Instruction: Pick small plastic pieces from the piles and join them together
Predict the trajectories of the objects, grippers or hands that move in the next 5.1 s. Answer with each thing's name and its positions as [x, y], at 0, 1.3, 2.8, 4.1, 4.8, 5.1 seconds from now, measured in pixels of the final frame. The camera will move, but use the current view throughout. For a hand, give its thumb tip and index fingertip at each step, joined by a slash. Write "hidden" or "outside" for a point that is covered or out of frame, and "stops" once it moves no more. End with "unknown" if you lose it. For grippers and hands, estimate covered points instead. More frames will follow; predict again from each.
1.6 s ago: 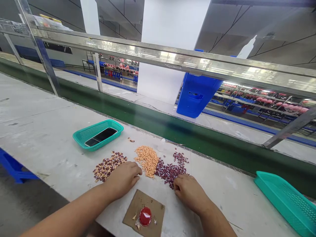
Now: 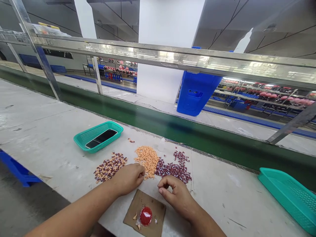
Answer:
small orange plastic piece: hidden [155, 194] [147, 202] [150, 197] [148, 198] hidden
small purple plastic piece: [159, 189] [157, 200] [149, 199] [151, 196] [149, 198] [133, 181]
left hand: [139, 177]/[142, 179] [151, 198]/[155, 198] [151, 204]/[146, 206] [153, 197]/[149, 200] [152, 199]/[148, 202] [130, 182]/[132, 185]
right hand: [162, 190]/[159, 190] [158, 205]/[157, 204] [150, 200]/[152, 204] [153, 196]/[154, 201] [151, 201]/[148, 205] [174, 172]/[171, 168]

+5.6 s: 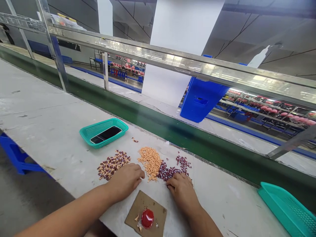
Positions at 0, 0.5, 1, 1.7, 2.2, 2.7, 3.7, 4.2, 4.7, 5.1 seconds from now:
small orange plastic piece: hidden hidden hidden [149, 185] [152, 198] [154, 201] hidden hidden hidden hidden
small purple plastic piece: hidden hidden [158, 198] [149, 215] [156, 200] [156, 199] [143, 183] hidden hidden hidden
left hand: [139, 179]/[144, 181] [146, 179]/[147, 182] [158, 188]/[164, 192] [150, 189]/[149, 188] [156, 198]/[150, 201] [159, 202]/[153, 204] [140, 184]/[140, 188] [137, 173]/[140, 173] [145, 172]/[146, 177] [148, 174]/[147, 178]
right hand: [170, 185]/[166, 187] [172, 188]/[167, 189] [158, 202]/[158, 203] [156, 214]/[151, 217] [160, 201]/[159, 204] [160, 200]/[159, 203] [174, 178]/[171, 172] [172, 184]/[168, 186] [169, 187]/[166, 188] [167, 187]/[166, 189]

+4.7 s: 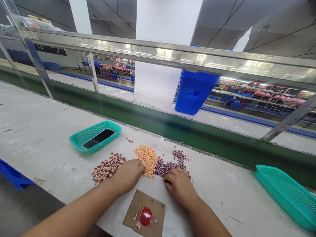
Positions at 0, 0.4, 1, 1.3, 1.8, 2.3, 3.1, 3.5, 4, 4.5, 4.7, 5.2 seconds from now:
small orange plastic piece: hidden hidden hidden [154, 194] [144, 194] [149, 200] [151, 196] [150, 200] hidden hidden hidden hidden
small purple plastic piece: hidden hidden hidden [156, 200] [147, 216] [153, 197] [152, 197] [152, 199] hidden hidden hidden hidden
left hand: [141, 172]/[143, 176] [144, 173]/[144, 177] [152, 191]/[157, 191] [154, 196]/[154, 197] [146, 196]/[143, 194] [152, 204]/[147, 202] [153, 198]/[148, 201] [153, 200]/[149, 203] [117, 164]/[118, 165] [144, 177]/[145, 179] [143, 175]/[145, 177] [142, 175]/[145, 179]
right hand: [167, 183]/[164, 184] [164, 183]/[164, 186] [159, 198]/[161, 196] [158, 203]/[158, 200] [155, 214]/[151, 219] [153, 197]/[158, 200] [152, 196]/[156, 202] [150, 201]/[155, 204] [172, 179]/[169, 183] [171, 179]/[168, 182] [170, 179]/[167, 182] [168, 181]/[165, 183]

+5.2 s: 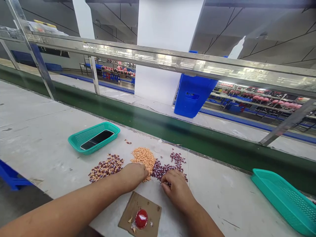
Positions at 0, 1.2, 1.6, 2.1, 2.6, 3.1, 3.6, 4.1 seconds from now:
small orange plastic piece: hidden [151, 195] [140, 194] [137, 201] [142, 205] [142, 202] [144, 203] hidden
small purple plastic piece: hidden [155, 203] [147, 210] [142, 218] [145, 202] [144, 201] [145, 201] hidden
left hand: [139, 176]/[143, 181] [155, 197]/[153, 197] [142, 198]/[140, 196] [140, 201]/[136, 203] [147, 206]/[141, 208] [146, 200]/[140, 206] [146, 202]/[141, 208] [122, 175]/[123, 179]
right hand: [165, 183]/[162, 185] [157, 204]/[158, 202] [148, 212]/[149, 214] [149, 217]/[146, 221] [148, 202]/[149, 207] [146, 202]/[149, 207] [146, 202]/[149, 208] [173, 174]/[170, 175]

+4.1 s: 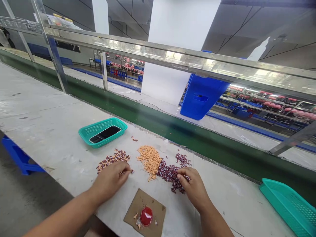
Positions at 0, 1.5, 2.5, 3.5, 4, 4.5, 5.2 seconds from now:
small orange plastic piece: hidden hidden [144, 191] [149, 203] [148, 199] [150, 199] hidden
small purple plastic piece: hidden hidden [151, 211] [152, 200] [150, 200] [152, 200] hidden
left hand: [129, 171]/[130, 175] [154, 195]/[158, 197] [147, 193]/[143, 193] [154, 207]/[148, 206] [153, 200]/[147, 203] [153, 199]/[147, 205] [139, 175]/[134, 180]
right hand: [178, 175]/[175, 175] [163, 198]/[165, 196] [153, 211]/[151, 215] [156, 201]/[155, 204] [153, 201]/[154, 205] [154, 200]/[155, 204] [177, 178]/[174, 174]

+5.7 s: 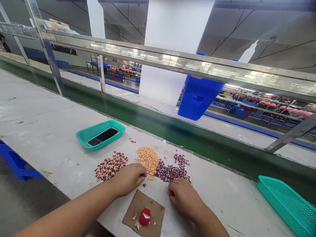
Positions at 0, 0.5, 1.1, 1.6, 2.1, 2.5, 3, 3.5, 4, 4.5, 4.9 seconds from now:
small orange plastic piece: hidden hidden hidden hidden [145, 192] [144, 197] [147, 200] [147, 203] [148, 205] hidden hidden
small purple plastic piece: hidden hidden [158, 199] [155, 203] [151, 214] [147, 213] [151, 201] [149, 202] [149, 205] [141, 187] hidden
left hand: [143, 178]/[146, 182] [150, 179]/[152, 182] [152, 195]/[158, 198] [148, 202]/[154, 205] [146, 196]/[145, 193] [146, 200]/[142, 198] [152, 202]/[146, 201] [149, 204]/[145, 203] [148, 207]/[145, 206] [139, 188]/[138, 191] [123, 163]/[126, 166]
right hand: [176, 195]/[171, 199] [168, 189]/[168, 192] [159, 202]/[161, 200] [156, 207]/[158, 204] [153, 215]/[153, 217] [151, 213]/[150, 216] [153, 202]/[154, 206] [151, 204]/[153, 207] [150, 206]/[153, 210] [169, 182]/[166, 175] [174, 185]/[171, 187]

